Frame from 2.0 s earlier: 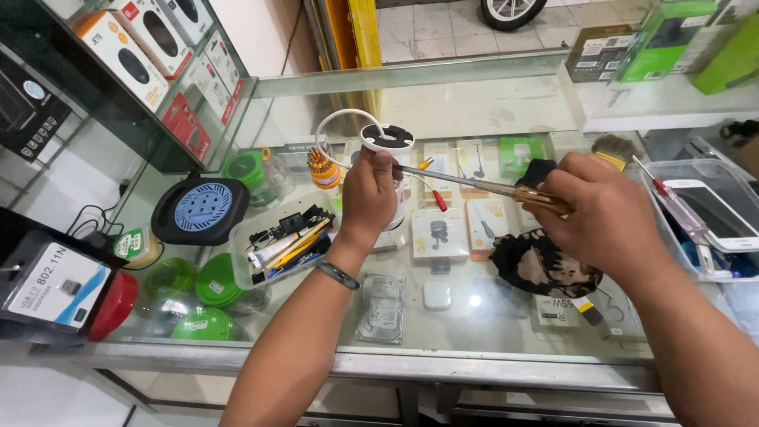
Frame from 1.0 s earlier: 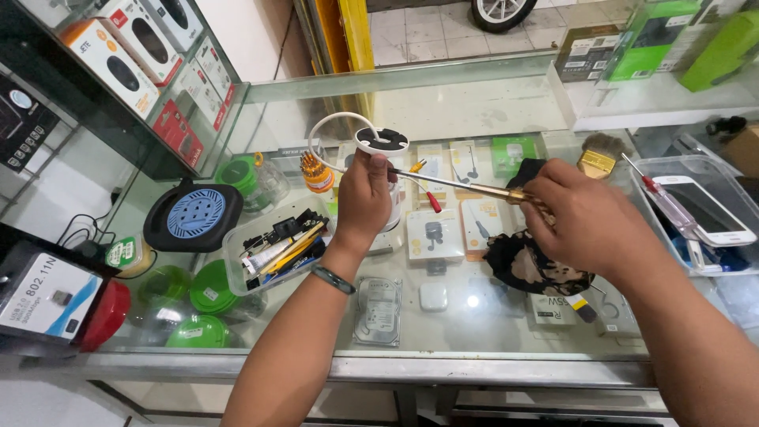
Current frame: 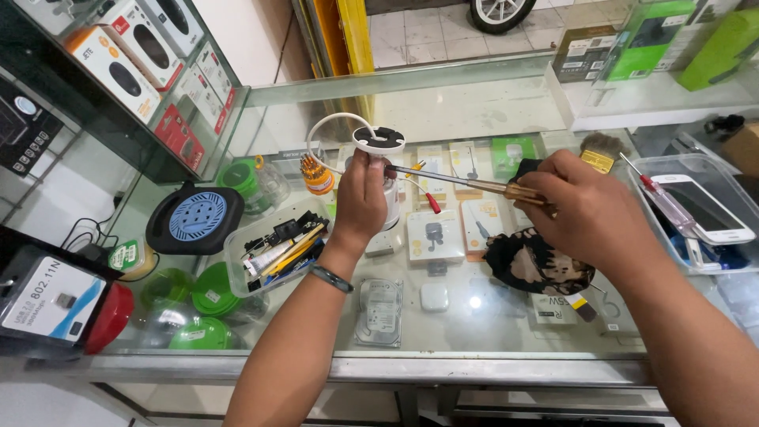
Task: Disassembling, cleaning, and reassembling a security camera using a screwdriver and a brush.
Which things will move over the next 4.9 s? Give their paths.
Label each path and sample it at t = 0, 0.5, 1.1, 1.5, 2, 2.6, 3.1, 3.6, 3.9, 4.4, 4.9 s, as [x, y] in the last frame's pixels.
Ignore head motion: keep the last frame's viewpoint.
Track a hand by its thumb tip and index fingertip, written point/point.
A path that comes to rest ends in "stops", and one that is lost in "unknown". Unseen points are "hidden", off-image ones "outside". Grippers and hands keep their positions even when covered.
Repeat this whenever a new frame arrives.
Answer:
white security camera: [385, 181] [384, 181] [384, 180] [382, 197] [384, 197] [390, 202] [385, 187] stops
long screwdriver with amber handle: [504, 189] [505, 180] [506, 179] [504, 183] [504, 182] [513, 186] [510, 179] [512, 177] [511, 171] [511, 181] [518, 179]
left hand: [374, 157]/[390, 152] [384, 159]/[386, 147] [383, 158]/[386, 144] [372, 157]/[377, 177] [374, 160]/[376, 182] [388, 171]/[391, 184] [384, 163]/[387, 168] [386, 165]/[388, 162] [386, 165]/[388, 164] [385, 159]/[389, 151] [383, 167]/[392, 165]
right hand: [526, 201]/[525, 180] [529, 196]/[523, 169] [541, 196]/[528, 175] [538, 197]/[543, 179] [539, 201]/[543, 182] [532, 212]/[568, 190] [539, 199]/[551, 172] [549, 188]/[555, 174] [550, 181]/[550, 162] [545, 197]/[552, 181] [560, 170]/[564, 170]

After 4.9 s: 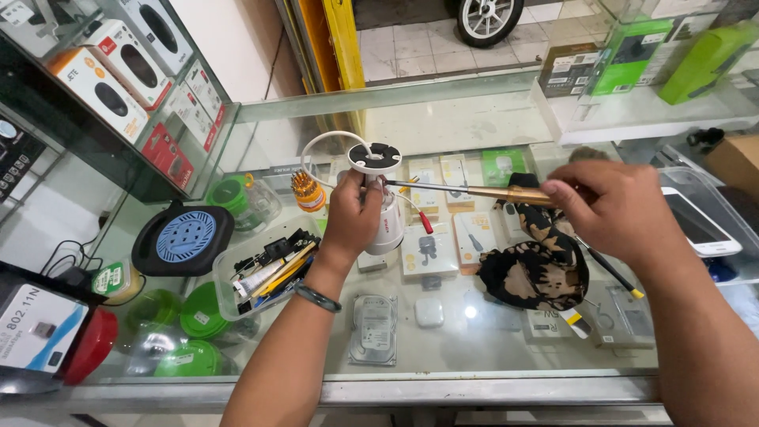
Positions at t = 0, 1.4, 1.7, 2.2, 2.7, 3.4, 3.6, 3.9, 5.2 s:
white security camera: [382, 203] [387, 206] [387, 206] [394, 197] [390, 198] [393, 199] [395, 199] [397, 201] [400, 204]
long screwdriver with amber handle: [508, 193] [515, 198] [514, 214] [516, 188] [520, 198] [567, 182] [544, 197] [531, 200] [530, 203]
left hand: [373, 183]/[382, 181] [377, 180]/[391, 178] [381, 183]/[394, 173] [384, 181]/[389, 169] [380, 176]/[398, 171] [380, 181]/[396, 175] [388, 188]/[399, 177] [395, 189]/[405, 175] [398, 194]/[407, 182]
right hand: [548, 185]/[552, 184] [536, 213]/[543, 189] [536, 262]/[548, 220] [543, 199]/[537, 181] [541, 218]/[546, 200] [586, 199]/[585, 188] [567, 213]/[565, 201] [552, 216]/[550, 204] [551, 217]/[548, 204]

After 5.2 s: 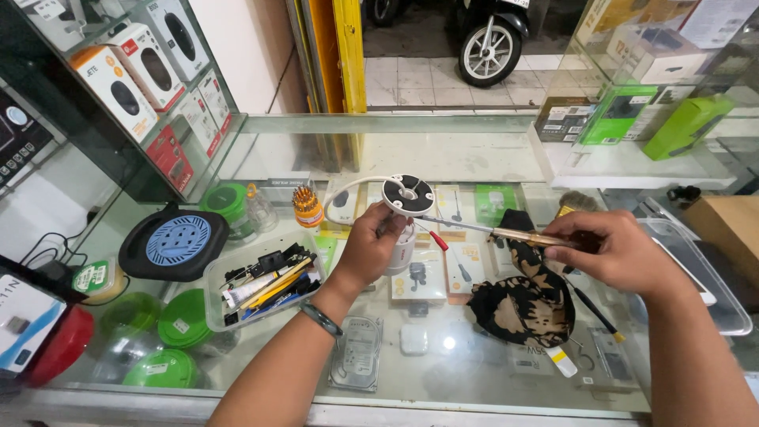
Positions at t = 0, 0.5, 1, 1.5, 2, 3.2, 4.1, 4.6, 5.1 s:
white security camera: [403, 227] [395, 220] [397, 218] [398, 219] [393, 218] [386, 216] [388, 216] [408, 222] [399, 231]
long screwdriver with amber handle: [528, 237] [515, 236] [516, 244] [518, 226] [507, 252] [503, 229] [501, 243] [526, 275] [525, 235]
left hand: [402, 217]/[412, 206] [399, 215]/[401, 189] [399, 218]/[403, 191] [399, 219]/[402, 203] [394, 218]/[399, 201] [387, 209]/[390, 203] [388, 213]/[391, 205] [405, 233]/[411, 214] [394, 196]/[405, 205]
right hand: [548, 253]/[544, 240] [537, 254]/[544, 241] [537, 260]/[525, 256] [545, 235]/[539, 224] [522, 285]/[534, 271] [523, 233]/[527, 235] [500, 257]/[521, 251] [528, 262]/[542, 315] [518, 241]/[539, 250]

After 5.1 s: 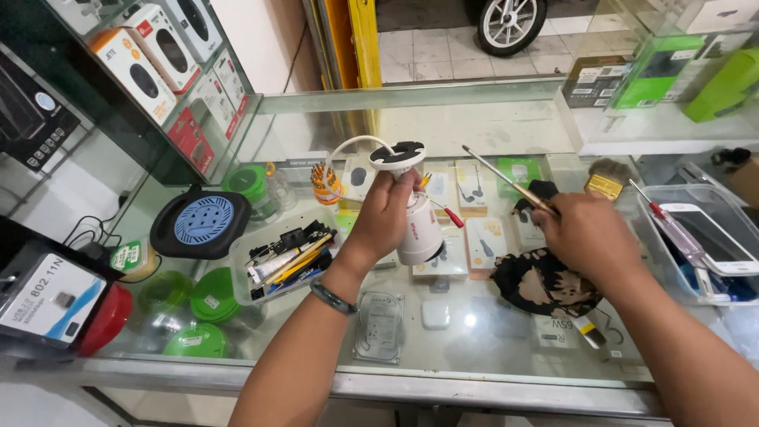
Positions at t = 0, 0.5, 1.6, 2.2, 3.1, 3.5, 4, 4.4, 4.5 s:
white security camera: [413, 208] [462, 216] [497, 250] [500, 213] [513, 206] [508, 211] [508, 216] stops
long screwdriver with amber handle: [546, 209] [494, 173] stops
left hand: [407, 172]/[419, 182] [423, 191]/[441, 189] [433, 207]/[460, 216] [464, 219]/[444, 175] [467, 219]/[441, 173] [466, 224]/[442, 153] [453, 222]/[441, 152] stops
right hand: [539, 215]/[561, 224] [486, 294]/[497, 187] [530, 288]/[514, 222] [503, 246]/[540, 191] [542, 221]/[546, 180] [554, 212]/[536, 188] [539, 231]/[537, 190] [541, 231]/[535, 194] [543, 226]/[532, 197]

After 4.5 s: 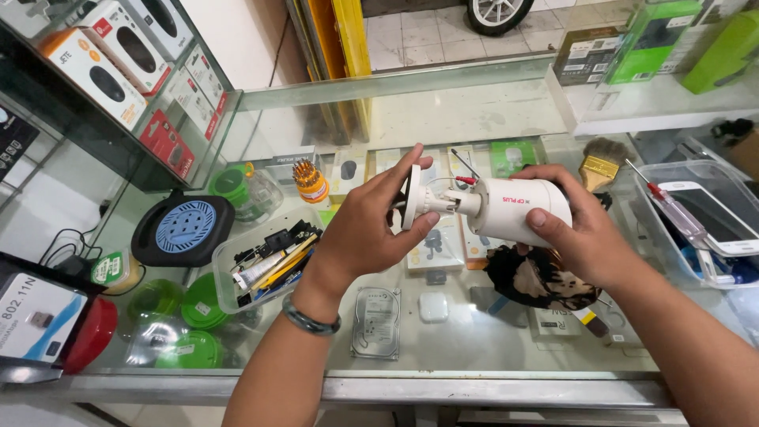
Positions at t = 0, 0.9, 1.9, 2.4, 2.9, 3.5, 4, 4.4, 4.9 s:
white security camera: [492, 206] [486, 210] [473, 211] [477, 213] [467, 205] [462, 209] [441, 215] [411, 197] [384, 179]
long screwdriver with amber handle: [464, 163] [464, 163] [464, 163] [464, 163] [464, 163] [464, 163] [464, 163] [519, 212] [538, 177]
left hand: [433, 217]/[421, 145] [429, 216]/[424, 158] [423, 209]/[415, 145] [434, 205]/[417, 134] [419, 174]/[398, 191] [434, 185]/[437, 167] [440, 197]/[432, 181] [412, 182]/[418, 166] [387, 173]/[391, 156]
right hand: [530, 213]/[519, 183] [518, 222]/[515, 186] [490, 247]/[495, 192] [492, 253]/[500, 190] [477, 255]/[512, 188] [468, 256]/[494, 194] [449, 272]/[463, 211] [512, 216]/[519, 193] [541, 187]/[544, 177]

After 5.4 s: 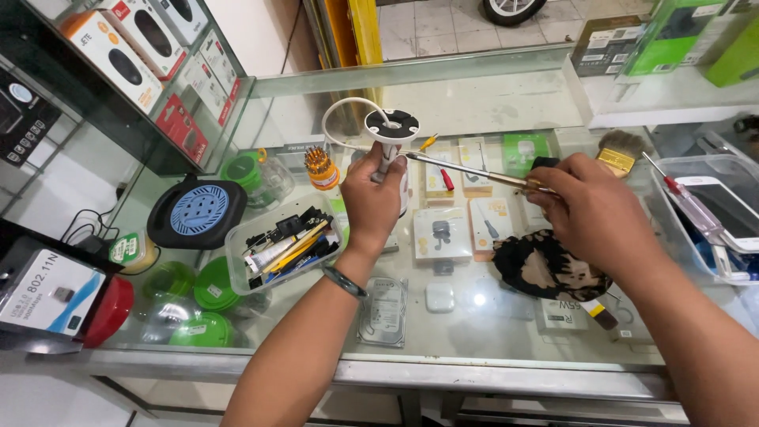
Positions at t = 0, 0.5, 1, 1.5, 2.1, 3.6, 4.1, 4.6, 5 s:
long screwdriver with amber handle: [522, 183] [521, 183] [522, 181] [518, 189] [527, 211] [515, 216] [550, 231] [517, 212] [534, 232]
left hand: [399, 160]/[391, 139] [402, 163]/[392, 139] [402, 164]/[393, 139] [400, 162]/[391, 137] [407, 167]/[404, 148] [404, 164]/[404, 150] [401, 168]/[398, 146] [395, 172]/[403, 150] [399, 178]/[405, 155]
right hand: [536, 196]/[533, 175] [534, 197]/[529, 175] [532, 193]/[536, 175] [535, 196]/[532, 178] [528, 222]/[526, 213] [518, 238]/[535, 239] [506, 263]/[503, 245] [520, 232]/[522, 218] [518, 235]/[523, 260]

